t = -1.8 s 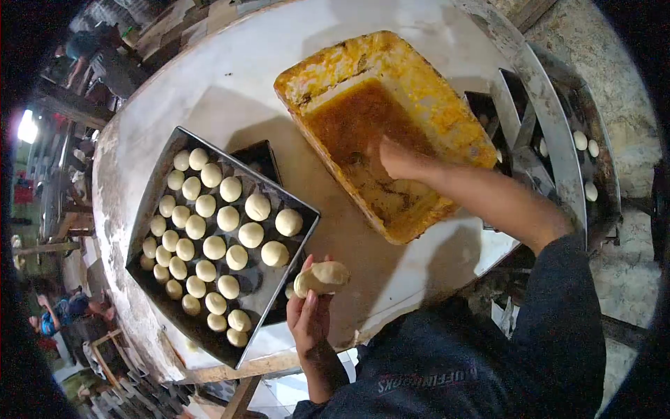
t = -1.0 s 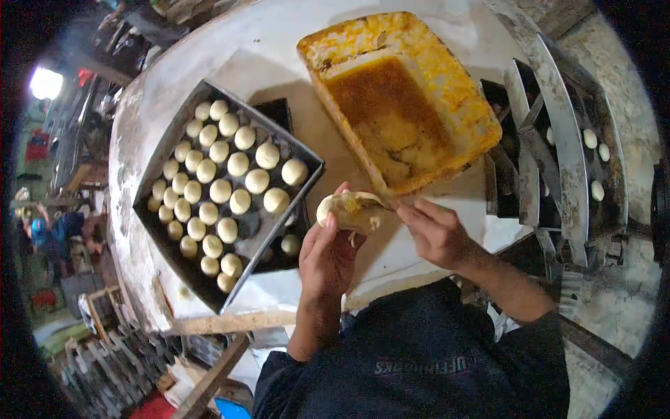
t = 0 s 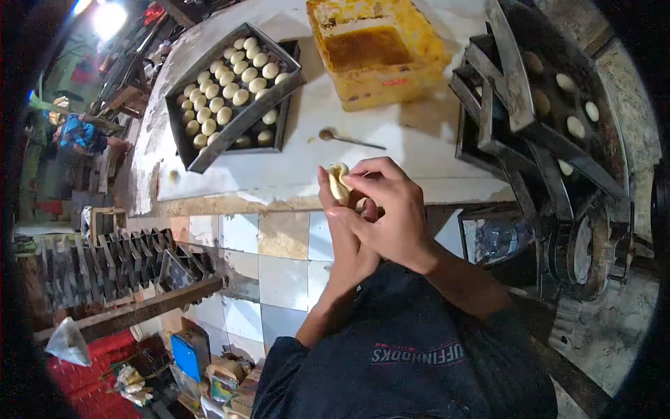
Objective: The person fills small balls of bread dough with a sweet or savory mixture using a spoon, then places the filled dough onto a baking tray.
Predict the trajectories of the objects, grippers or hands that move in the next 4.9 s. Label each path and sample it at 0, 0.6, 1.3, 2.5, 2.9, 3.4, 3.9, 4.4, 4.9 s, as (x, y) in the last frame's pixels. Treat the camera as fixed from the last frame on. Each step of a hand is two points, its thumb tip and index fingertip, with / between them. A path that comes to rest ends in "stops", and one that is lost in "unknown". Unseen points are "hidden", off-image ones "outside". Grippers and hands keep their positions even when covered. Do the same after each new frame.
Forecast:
dough ball: (339, 183) (228, 294) (164, 287) (561, 32) hidden hidden hidden (524, 30) (524, 30)
dough ball: (200, 140) (200, 140) (200, 140) (200, 140) (197, 135) (193, 129) (325, 169) (455, 236) (349, 187)
left hand: (364, 202)/(326, 172) (230, 304)/(230, 282) (161, 300)/(164, 277) (558, 198)/(548, 137) (335, 188)/(321, 181) (204, 126)/(192, 129) (317, 185)/(278, 126) (464, 251)/(460, 214) (324, 178)/(343, 172)
right hand: (347, 202)/(352, 185) (235, 297)/(236, 266) (177, 291)/(172, 276) (560, 19)/(549, 21) (529, 13)/outside (338, 167)/(318, 151) (330, 162)/(331, 154) (469, 242)/(463, 219) (357, 143)/(347, 148)

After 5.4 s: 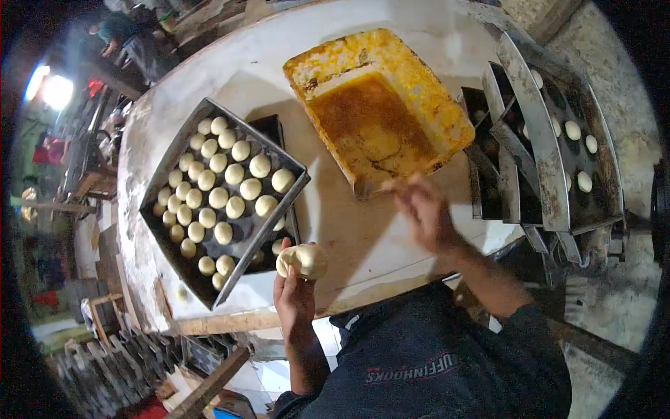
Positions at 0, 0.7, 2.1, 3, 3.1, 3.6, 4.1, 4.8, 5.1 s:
metal spoon: (381, 190) (355, 132) (383, 231) stops
dough ball: (303, 261) (287, 198) (447, 285) (390, 334) (386, 335) (501, 273) (571, 219) (561, 235) (566, 217)
left hand: (292, 268)/(290, 242) (278, 207)/(283, 190) (490, 323)/(461, 301) (400, 402)/(411, 376) (419, 401)/(402, 369) (595, 313)/(596, 250) (637, 275)/(646, 198) (625, 239)/(623, 228) (616, 228)/(619, 214)
right hand: (398, 200)/(392, 186) (358, 128)/(358, 139) (492, 319)/(498, 311) (421, 380)/(424, 368) (427, 378)/(431, 376) (584, 296)/(595, 279) (628, 243)/(626, 224) (628, 274)/(636, 244) (633, 231)/(630, 212)

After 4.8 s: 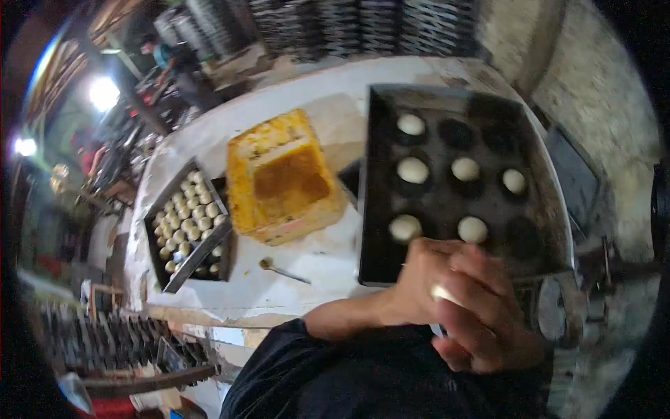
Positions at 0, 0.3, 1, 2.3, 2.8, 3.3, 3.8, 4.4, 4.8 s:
metal spoon: (284, 272) (284, 272) (284, 272) (284, 272) (284, 272) (256, 255) (281, 191) (252, 193) (248, 253)
dough ball: (444, 296) (468, 277) (460, 122) stops
dough ball: (171, 244) (171, 244) (171, 244) (323, 359) (277, 326) (214, 275) (220, 242) (220, 225) (228, 249)
left hand: (477, 303)/(468, 284) (471, 285)/(470, 261) (255, 288)/(249, 281) (285, 401)/(270, 370) (263, 332)/(277, 331) (184, 267)/(196, 259) (196, 231)/(209, 224) (196, 218)/(207, 213) (203, 241)/(218, 238)
right hand: (436, 359)/(441, 308) (468, 286)/(460, 253) (458, 118)/(454, 95) (297, 380)/(297, 359) (253, 316)/(253, 310) (248, 259)/(250, 255) (274, 189)/(278, 191) (247, 196)/(248, 202) (253, 264)/(240, 248)

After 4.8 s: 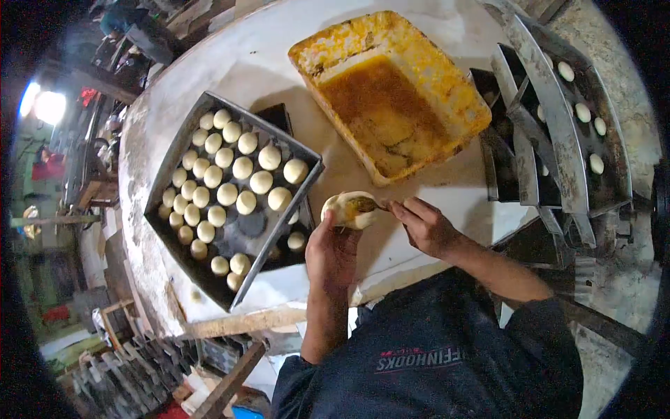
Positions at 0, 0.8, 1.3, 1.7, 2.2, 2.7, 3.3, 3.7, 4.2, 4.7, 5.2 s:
metal spoon: (377, 206) (401, 216) stops
dough ball: (350, 211) (472, 288) (500, 366) (405, 409) (440, 394) (577, 259) (612, 168) stops
dough ball: (280, 198) (280, 198) (280, 198) (280, 198) (280, 198) (280, 198) (280, 198) (280, 198) (362, 258) (540, 324) (467, 303)
left hand: (325, 212)/(344, 198) (485, 296)/(449, 273) (508, 375)/(502, 362) outside/(408, 397) (481, 417)/(435, 388) (569, 250)/(566, 249) (577, 263)/(578, 247) (273, 214)/(264, 222) (365, 269)/(350, 263) (537, 329)/(540, 311) (470, 306)/(469, 289)
right hand: (406, 220)/(386, 203) (486, 302)/(489, 285) (517, 373)/(512, 354) (423, 414)/(422, 414) (462, 402)/(465, 403) (596, 277)/(604, 263) (622, 176)/(617, 157) (607, 255)/(607, 234) (435, 292)/(429, 271) (548, 329)/(552, 309) (485, 287)/(469, 282)

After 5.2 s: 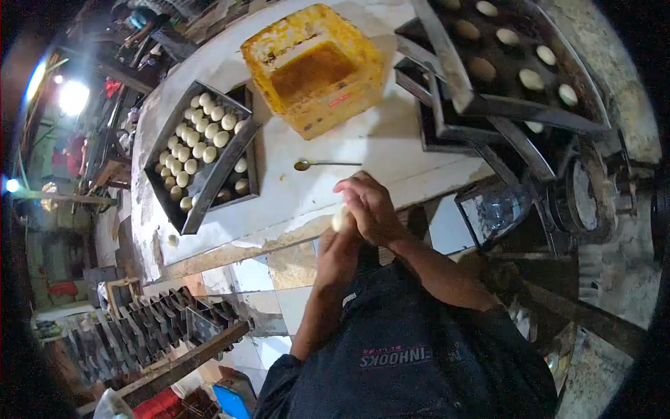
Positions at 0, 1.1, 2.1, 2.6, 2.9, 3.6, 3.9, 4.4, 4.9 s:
metal spoon: (326, 163) (300, 101) (318, 157) (327, 163) stops
dough ball: (341, 218) (229, 145) (248, 163) (323, 183) (355, 263) (213, 288) (204, 267) (451, 50) (523, 14)
left hand: (345, 222)/(355, 211) (216, 147)/(232, 140) (234, 165)/(247, 157) (349, 203)/(306, 175) (349, 278)/(341, 228) (205, 315)/(212, 282) (223, 298)/(183, 216) (454, 141)/(452, 126) (496, 124)/(488, 79)
right hand: (349, 193)/(340, 193) (309, 94)/(310, 97) (324, 165)/(320, 153) (334, 202)/(333, 181) (377, 256)/(384, 234) (224, 291)/(215, 273) (215, 274)/(199, 261) (446, 137)/(432, 94) (521, 11)/(522, 8)

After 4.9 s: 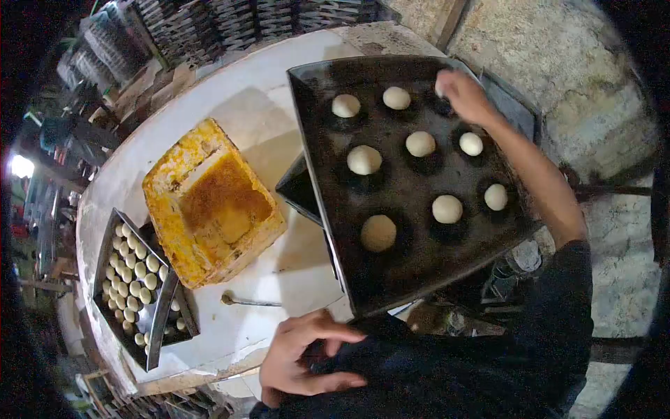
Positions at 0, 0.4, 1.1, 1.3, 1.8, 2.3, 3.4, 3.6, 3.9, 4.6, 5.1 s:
left hand: (363, 381)/(359, 335) (209, 355)/(201, 339) (159, 343)/(156, 336) (157, 339)/(152, 331) (168, 358)/(159, 353) (187, 354)/(181, 354) (244, 390)/(234, 392) (230, 400)/(222, 402) (209, 410)/(202, 411) outside outside
right hand: (441, 88)/(442, 78) (383, 83)/(381, 49) (181, 282)/(183, 271) (184, 282)/(186, 273) (181, 273)/(189, 271) (163, 290)/(167, 286) (420, 188)/(414, 190) (413, 182)/(401, 182) (427, 208)/(430, 194) (191, 412)/(179, 411) outside

